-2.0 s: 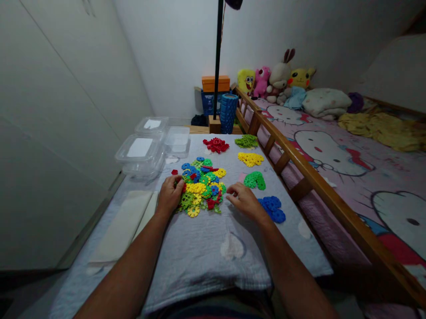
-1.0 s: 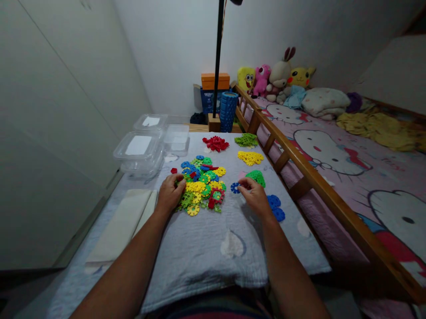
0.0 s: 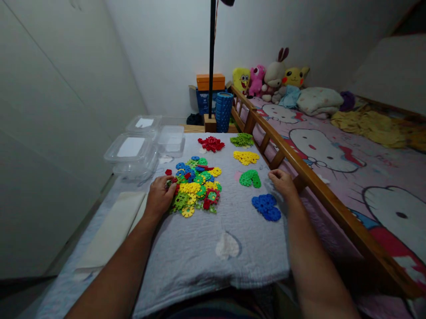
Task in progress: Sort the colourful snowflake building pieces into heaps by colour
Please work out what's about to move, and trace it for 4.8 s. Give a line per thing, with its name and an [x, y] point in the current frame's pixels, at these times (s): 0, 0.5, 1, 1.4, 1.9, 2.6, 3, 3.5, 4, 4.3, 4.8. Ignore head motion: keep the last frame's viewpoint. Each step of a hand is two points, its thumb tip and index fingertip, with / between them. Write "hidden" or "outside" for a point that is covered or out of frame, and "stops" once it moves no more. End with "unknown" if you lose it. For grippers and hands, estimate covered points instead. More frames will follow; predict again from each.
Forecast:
lime green building piece: [169, 184] [169, 188] [169, 187] [170, 185] [173, 182] [177, 179] [213, 146] [245, 137] [240, 138] hidden hidden
left hand: [175, 184]/[176, 180] [177, 190]/[175, 186] [175, 188]/[174, 183] [177, 188]/[174, 175] [177, 179]/[174, 172] [163, 172]/[169, 170] [168, 173]/[172, 171] [171, 174]/[174, 172] stops
right hand: [269, 175]/[269, 177] [269, 176]/[269, 178] [269, 176]/[268, 178] [269, 176]/[269, 177] [272, 173]/[272, 173] [176, 183]/[181, 174] [212, 152]/[213, 146] [245, 137]/[247, 137] [235, 142]/[234, 139] [222, 148]/[219, 147] [203, 171]/[202, 170]

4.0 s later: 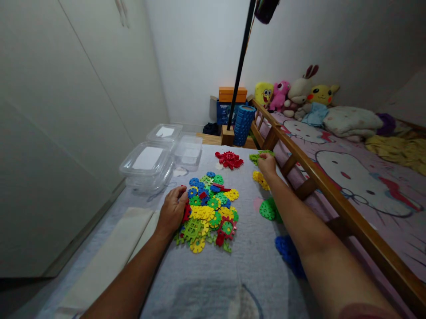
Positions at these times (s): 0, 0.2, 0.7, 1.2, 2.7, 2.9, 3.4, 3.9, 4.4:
blue snowflake disc: [215, 190] [215, 190] [214, 189] [213, 187] [294, 243] hidden hidden hidden hidden
red square frame piece: [227, 228] [227, 228] [227, 228] [227, 228] [227, 228] [227, 228] [229, 227] [239, 185] [238, 162]
left hand: [186, 193]/[188, 190] [186, 193]/[188, 190] [185, 193]/[187, 189] [186, 193]/[188, 189] [189, 197]/[188, 191] [189, 197]/[189, 191] [192, 201]/[192, 193] stops
right hand: [256, 161]/[255, 158] [242, 167]/[238, 165] [218, 191]/[217, 189] [214, 190]/[214, 189] [297, 238]/[296, 235] [272, 229]/[269, 225] [230, 235]/[231, 224] [239, 192]/[241, 183] [240, 165]/[245, 163]

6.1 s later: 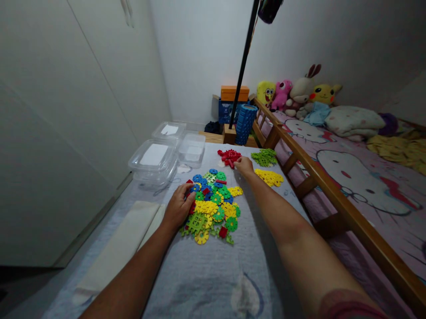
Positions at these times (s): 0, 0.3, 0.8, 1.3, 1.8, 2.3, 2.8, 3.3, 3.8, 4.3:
red stick piece: [221, 183] [221, 183] [220, 182] [226, 174] [233, 163] hidden hidden hidden hidden hidden
green snowflake disc: [221, 176] [221, 176] [221, 176] [221, 176] [221, 176] [221, 176] [221, 178] [234, 183] [276, 198] [275, 199]

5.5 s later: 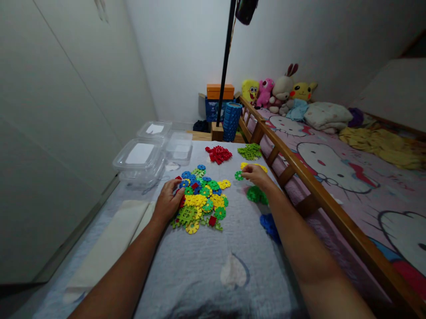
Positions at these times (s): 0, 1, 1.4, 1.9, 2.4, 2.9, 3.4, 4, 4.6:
green snowflake disc: [239, 175] [270, 188] [268, 191] [268, 191] hidden hidden hidden hidden hidden
yellow snowflake disc: [226, 183] [226, 183] [226, 183] [227, 184] [234, 181] [253, 166] [252, 167] hidden hidden
yellow snowflake disc: [222, 185] [222, 185] [222, 185] [222, 185] [222, 185] [222, 185] [222, 185] [222, 184] [244, 166]
right hand: [237, 176]/[239, 174] [273, 188]/[275, 187] [272, 188]/[273, 188] [233, 184]/[229, 181] [237, 181]/[235, 179] [255, 168]/[255, 167] [257, 170]/[255, 169] [223, 187]/[219, 183] [246, 169]/[246, 167]

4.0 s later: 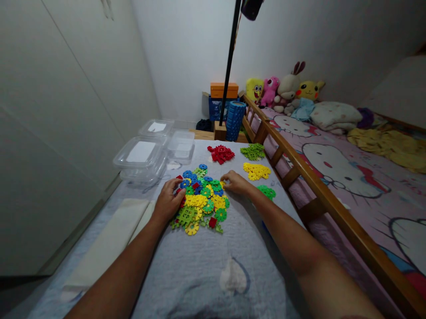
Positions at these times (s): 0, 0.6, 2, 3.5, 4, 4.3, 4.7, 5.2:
yellow snowflake disc: [223, 184] [247, 167] hidden hidden hidden hidden hidden hidden
green snowflake disc: hidden [222, 186] [222, 186] [222, 186] [224, 186] [229, 186] [271, 188] [267, 192]
right hand: [224, 187]/[221, 183] [248, 169]/[248, 168] [217, 180]/[216, 182] [245, 188]/[242, 188] [225, 188]/[224, 184] [231, 187]/[230, 182] [273, 186]/[274, 185] [269, 191]/[270, 191]

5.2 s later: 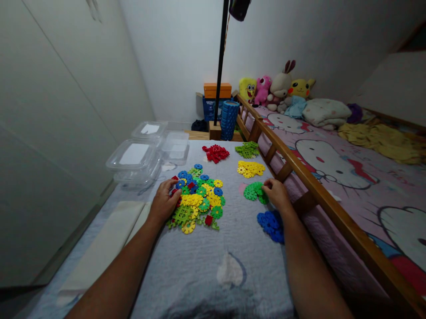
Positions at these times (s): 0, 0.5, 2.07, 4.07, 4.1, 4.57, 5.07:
yellow snowflake disc: [217, 202] [217, 202] [252, 165] hidden hidden hidden hidden
yellow snowflake disc: [218, 183] [218, 183] [218, 183] [249, 164] [247, 165] hidden hidden
right hand: [263, 187]/[264, 187] [229, 194]/[227, 195] [254, 165]/[254, 162] [247, 162]/[246, 160] [247, 162]/[246, 160] [214, 195]/[212, 195] [221, 191]/[221, 191]

